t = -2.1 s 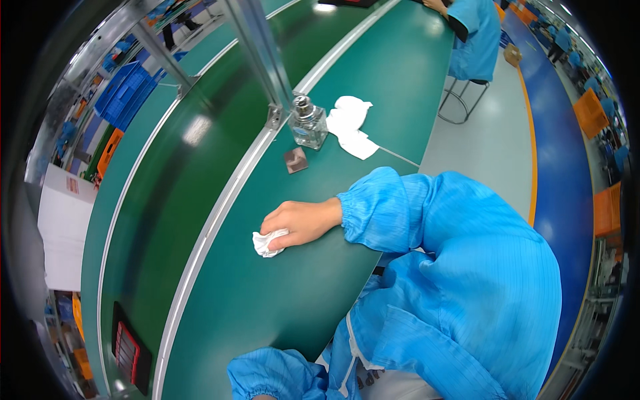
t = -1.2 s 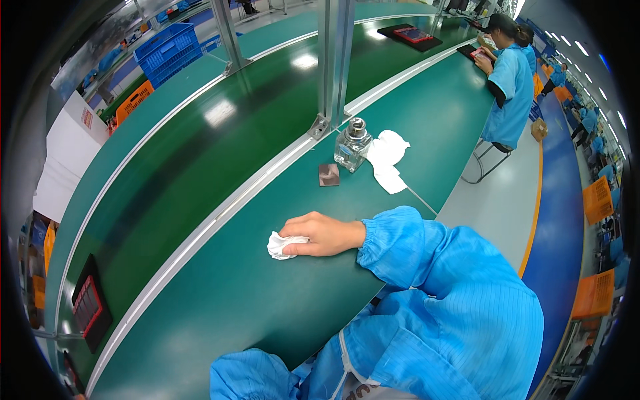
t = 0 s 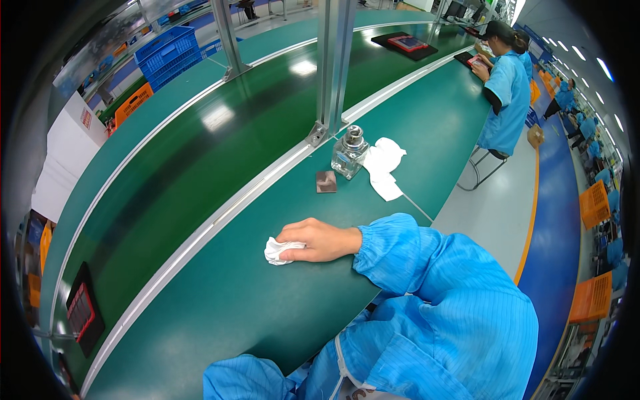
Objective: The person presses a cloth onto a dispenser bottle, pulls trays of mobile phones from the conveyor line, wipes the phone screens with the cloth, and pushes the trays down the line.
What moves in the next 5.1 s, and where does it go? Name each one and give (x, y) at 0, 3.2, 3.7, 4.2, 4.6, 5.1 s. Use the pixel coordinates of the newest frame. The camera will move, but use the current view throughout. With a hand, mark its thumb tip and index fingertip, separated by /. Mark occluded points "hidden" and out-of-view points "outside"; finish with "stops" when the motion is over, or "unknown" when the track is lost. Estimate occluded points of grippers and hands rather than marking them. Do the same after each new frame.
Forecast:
crumpled white wiping cloth: (281, 251) (285, 248) (281, 249) (278, 251) (352, 123) (352, 127)

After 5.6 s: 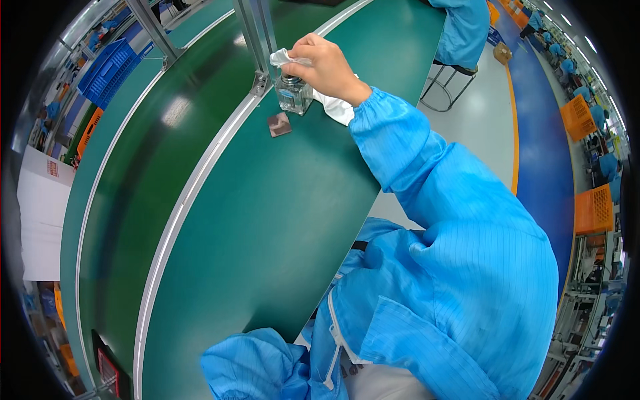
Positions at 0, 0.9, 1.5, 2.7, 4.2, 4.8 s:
crumpled white wiping cloth: (284, 59) (288, 57) (287, 59) (244, 199) (253, 209) (251, 217)
right hand: (284, 69)/(290, 57) (290, 66)/(299, 62) (285, 72)/(289, 61) (254, 206)/(253, 196) (266, 215)/(260, 205) (261, 224)/(258, 213)

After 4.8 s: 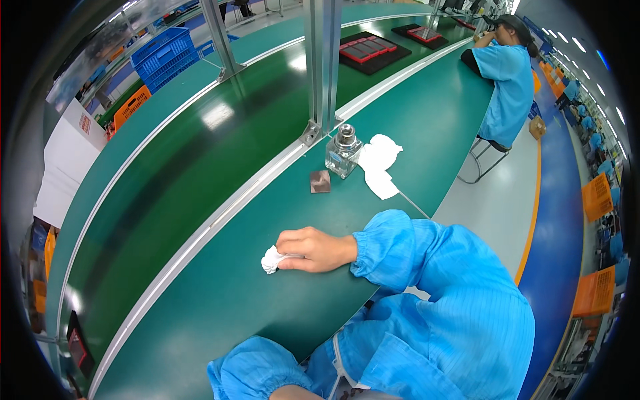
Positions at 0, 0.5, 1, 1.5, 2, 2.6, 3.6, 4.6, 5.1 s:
crumpled white wiping cloth: (274, 259) (273, 259) (272, 257) (393, 108) (389, 112) (388, 120) (430, 90) (243, 287) (225, 261)
black tray with four red phones: (368, 50) (368, 50) (368, 50) (368, 50) (368, 50) (355, 52) (209, 257) (213, 331) (212, 329)
left hand: outside outside outside (145, 180)/(138, 163) (341, 92)/(330, 77) (330, 85)/(332, 80) (230, 346)/(223, 337) (278, 326)/(269, 324) (276, 326)/(267, 325)
right hand: (282, 268)/(281, 258) (281, 269)/(279, 258) (282, 266)/(280, 255) (392, 113)/(394, 117) (390, 118)/(395, 115) (391, 127)/(396, 121) (430, 98)/(428, 95) (254, 289)/(261, 280) (242, 273)/(246, 268)

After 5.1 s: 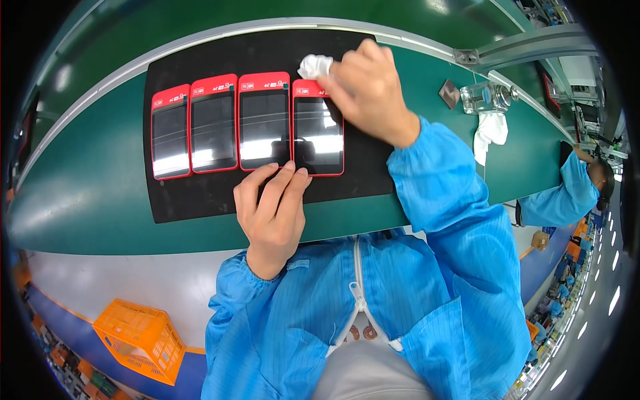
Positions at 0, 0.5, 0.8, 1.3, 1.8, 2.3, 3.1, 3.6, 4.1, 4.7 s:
crumpled white wiping cloth: (316, 67) (268, 156) (252, 128) (228, 131) (210, 72) (212, 149) (168, 124) (163, 84) (195, 86) (225, 109)
black tray with four red phones: (262, 124) (237, 125) (222, 130) (210, 131) (204, 137) (186, 128) (176, 140) (185, 143) (198, 156) (235, 149)
left hand: (301, 180)/(300, 171) (264, 183)/(260, 169) (245, 185)/(236, 172) (237, 185)/(225, 172) (216, 186)/(201, 169) (215, 183)/(207, 169) (225, 190)/(213, 171) (225, 190)/(211, 168) (217, 194)/(213, 194) (214, 194)/(211, 195)
right hand: (321, 95)/(333, 93) (283, 156)/(291, 147) (268, 143)/(276, 135) (243, 134)/(239, 121) (217, 95)/(227, 85) (226, 145)/(229, 135) (180, 123)/(187, 114) (172, 98)/(178, 88) (208, 106)/(216, 96) (241, 126)/(241, 112)

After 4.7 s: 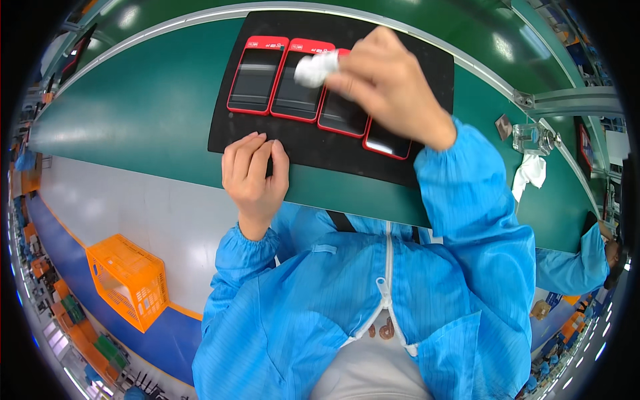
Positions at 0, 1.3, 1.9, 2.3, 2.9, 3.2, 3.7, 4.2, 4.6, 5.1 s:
crumpled white wiping cloth: (317, 69) (437, 126) (471, 119) (462, 121) (464, 120) (465, 118) (456, 109) (457, 108) (524, 172) (569, 164)
black tray with four red phones: (329, 96) (357, 97) (348, 9) outside outside outside outside outside outside outside
left hand: (274, 145)/(272, 145) (304, 173)/(292, 150) (293, 45)/(284, 32) outside outside outside outside outside outside (390, 10)/(401, 6)
right hand: (328, 88)/(330, 77) (439, 145)/(441, 135) (483, 116)/(469, 112) (473, 118)/(458, 110) (474, 115)/(459, 105) (475, 113)/(460, 104) (466, 108)/(451, 101) (462, 106)/(450, 103) (531, 175)/(526, 165) (574, 164)/(571, 159)

